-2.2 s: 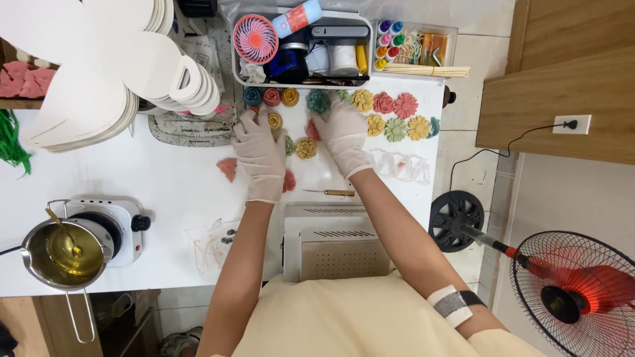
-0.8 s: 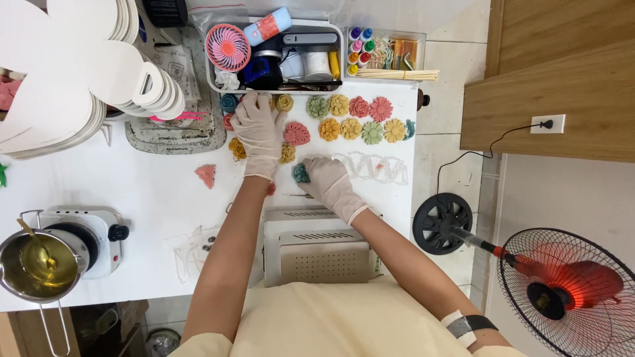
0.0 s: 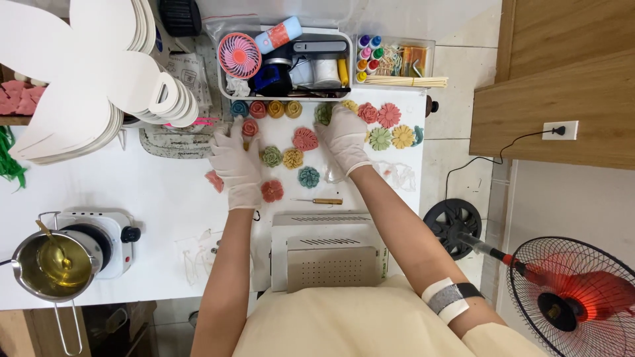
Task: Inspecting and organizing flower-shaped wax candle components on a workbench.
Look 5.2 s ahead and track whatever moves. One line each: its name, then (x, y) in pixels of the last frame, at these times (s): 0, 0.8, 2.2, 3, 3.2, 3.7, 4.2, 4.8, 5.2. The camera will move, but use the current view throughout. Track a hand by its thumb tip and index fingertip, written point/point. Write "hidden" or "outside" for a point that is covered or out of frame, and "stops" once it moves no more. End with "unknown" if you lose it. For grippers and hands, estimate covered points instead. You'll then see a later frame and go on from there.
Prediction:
pink wax rosebud: (249, 127) (316, 109) (308, 108) stops
pale green wax flower: (323, 113) (354, 154) (239, 128) (243, 133) stops
yellow wax flower: (348, 106) (348, 106) (348, 106) (348, 106) (348, 106) (346, 107) (279, 132) (267, 130) (264, 132)
amber wax rose: (246, 152) (246, 152) (244, 165) stops
pink textured wax heart: (305, 139) (305, 139) (305, 139) (300, 157) (299, 165) stops
left hand: (257, 138)/(237, 120) (318, 120)/(306, 109) (248, 167)/(239, 151) (281, 169)/(284, 141) (278, 173)/(285, 156) (271, 178)/(272, 161) (263, 167)/(259, 154) (258, 169)/(255, 155) (273, 162)/(272, 147)
right hand: (315, 125)/(335, 115) (340, 166)/(360, 144) (235, 137)/(253, 121) (308, 160)/(298, 134) (312, 151)/(310, 128) (336, 116)/(359, 97) (273, 141)/(290, 123) (273, 136)/(286, 118) (297, 139)/(303, 121)

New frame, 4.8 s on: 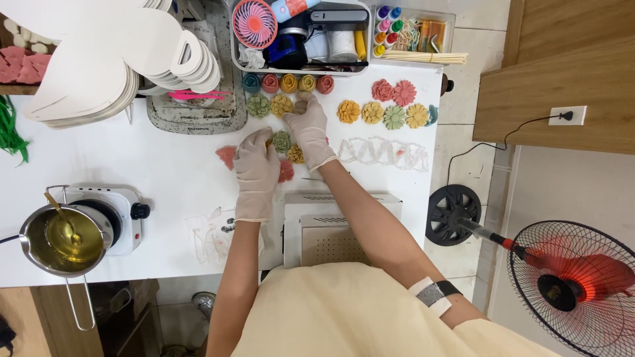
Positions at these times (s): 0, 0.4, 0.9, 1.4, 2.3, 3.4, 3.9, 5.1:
golden orange wax flower: (348, 111) (348, 111) (347, 109) (305, 108) (300, 103) stops
yellow wax flower: (372, 112) (372, 112) (372, 112) (372, 112) (367, 114) (324, 104) stops
pink open wax rose: (382, 90) (382, 90) (382, 90) (382, 90) (382, 90) (382, 90) (382, 90) (343, 88)
left hand: (270, 146)/(267, 131) (286, 139)/(285, 124) (277, 157)/(277, 142) (275, 161)/(274, 147) (271, 162)/(271, 148) (226, 167)/(226, 152) (231, 166)/(230, 153) (250, 170)/(248, 156)
right hand: (284, 114)/(298, 96) (311, 117)/(318, 98) (348, 120)/(355, 97) (304, 123)/(319, 104) (382, 116)/(372, 91) (324, 113)/(331, 88) (344, 117)/(353, 82) (341, 96)/(352, 77)

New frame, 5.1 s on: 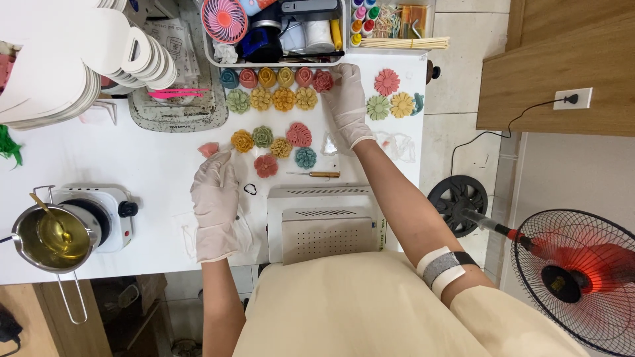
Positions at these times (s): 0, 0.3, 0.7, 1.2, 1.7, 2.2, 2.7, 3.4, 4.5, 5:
yellow ruffled wax flower: (281, 148) (281, 148) (281, 148) (270, 149) (298, 142) (341, 102) (333, 112) stops
green wax rose: (262, 136) (262, 136) (262, 136) (262, 136) (262, 136) (262, 136) (261, 137) (346, 85) (340, 83) (340, 83)
amber wax rose: (242, 141) (242, 141) (242, 141) (242, 141) (242, 141) (242, 141) (242, 141) (242, 141) (251, 140) (363, 85)
left hand: (230, 168)/(227, 154) (230, 168)/(228, 155) (212, 176)/(210, 162) (242, 187)/(237, 168) (242, 185)/(234, 169) (250, 176)/(240, 158) (244, 176)/(235, 159) (252, 173)/(243, 158) (251, 187)/(243, 172) (264, 182)/(256, 165)
right hand: (323, 90)/(332, 69) (321, 89)/(332, 68) (327, 116)/(332, 93) (284, 156)/(277, 131) (304, 160)/(299, 131) (340, 113)/(347, 89) (271, 146)/(267, 120) (344, 95)/(346, 73) (258, 152)/(249, 125) (360, 98)/(363, 71)

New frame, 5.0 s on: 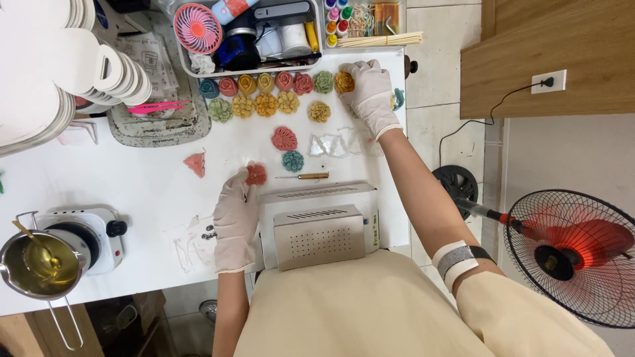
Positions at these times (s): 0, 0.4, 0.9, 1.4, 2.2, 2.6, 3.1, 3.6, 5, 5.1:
teal wax flower: (293, 161) (293, 161) (293, 161) (293, 161) (293, 161) (293, 161) (293, 161) (293, 161) (314, 137) (327, 120)
yellow ruffled wax flower: (319, 111) (319, 111) (319, 111) (319, 111) (319, 111) (315, 112) (309, 102) stops
pink wax daisy: (360, 80) (359, 80) (357, 80) (373, 68) (240, 139) (248, 139) stops
left hand: (252, 187)/(243, 171) (243, 191)/(234, 179) (232, 199)/(222, 187) (234, 198)/(223, 186) (225, 207)/(217, 194) (233, 200)/(222, 187) (231, 203)/(219, 189) (230, 200)/(221, 188) (236, 198)/(226, 189) (236, 198)/(226, 189)
right hand: (342, 96)/(343, 69) (339, 97)/(344, 60) (350, 92)/(365, 66) (365, 76)/(376, 54) (249, 149)/(236, 128) (319, 120)/(334, 100) (312, 111)/(325, 102) (310, 113)/(326, 99) (306, 150)/(325, 137) (320, 137)/(341, 123)

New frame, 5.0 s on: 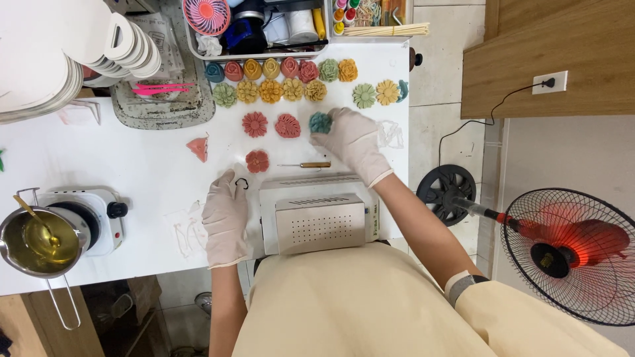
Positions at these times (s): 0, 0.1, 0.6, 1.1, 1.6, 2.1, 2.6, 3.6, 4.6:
teal wax flower: (320, 123) (334, 107) (337, 92) stops
pale green wax daisy: (364, 95) (364, 95) (364, 95) (364, 95) (364, 95) (364, 95) (366, 97) (370, 68) (368, 68)
yellow wax daisy: (387, 92) (387, 92) (387, 92) (387, 92) (387, 92) (387, 92) hidden hidden (408, 61)
left hand: (240, 183)/(230, 174) (240, 183)/(230, 174) (238, 184)/(226, 173) (237, 183)/(227, 173) (245, 178)/(236, 164) (253, 171)/(241, 155) (242, 178)/(231, 165) (246, 178)/(235, 164) (246, 182)/(235, 169)
right hand: (312, 136)/(331, 124) (326, 124)/(347, 111) (331, 105)/(352, 93) (328, 102)/(353, 92) (357, 122)/(369, 115) (371, 112)/(390, 89) (360, 115)/(371, 86) (365, 85)/(380, 56) (399, 73)/(417, 50)

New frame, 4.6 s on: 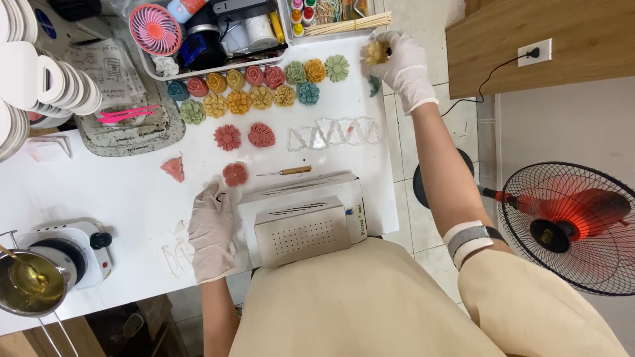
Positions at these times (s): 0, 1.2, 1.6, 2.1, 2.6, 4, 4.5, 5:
pink wax daisy: (227, 137) (223, 132) (222, 136) (247, 127) (330, 93) stops
yellow wax daisy: (374, 53) (353, 63) stops
small teal wax dolphin: (375, 85) (375, 85) (375, 85) (375, 85) (375, 85) (370, 80) (379, 64) (370, 60)
left hand: (227, 197)/(214, 185) (236, 173)/(210, 153) (251, 176)/(229, 162) (246, 177)/(229, 164) (245, 177)/(226, 163) (238, 173)/(224, 163) stops
right hand: (369, 66)/(384, 38) (248, 133)/(237, 123) (238, 142)/(233, 126) (249, 139)/(251, 119) (325, 105)/(340, 81) (368, 85)/(375, 80) (381, 69)/(385, 67) (374, 64)/(380, 59)

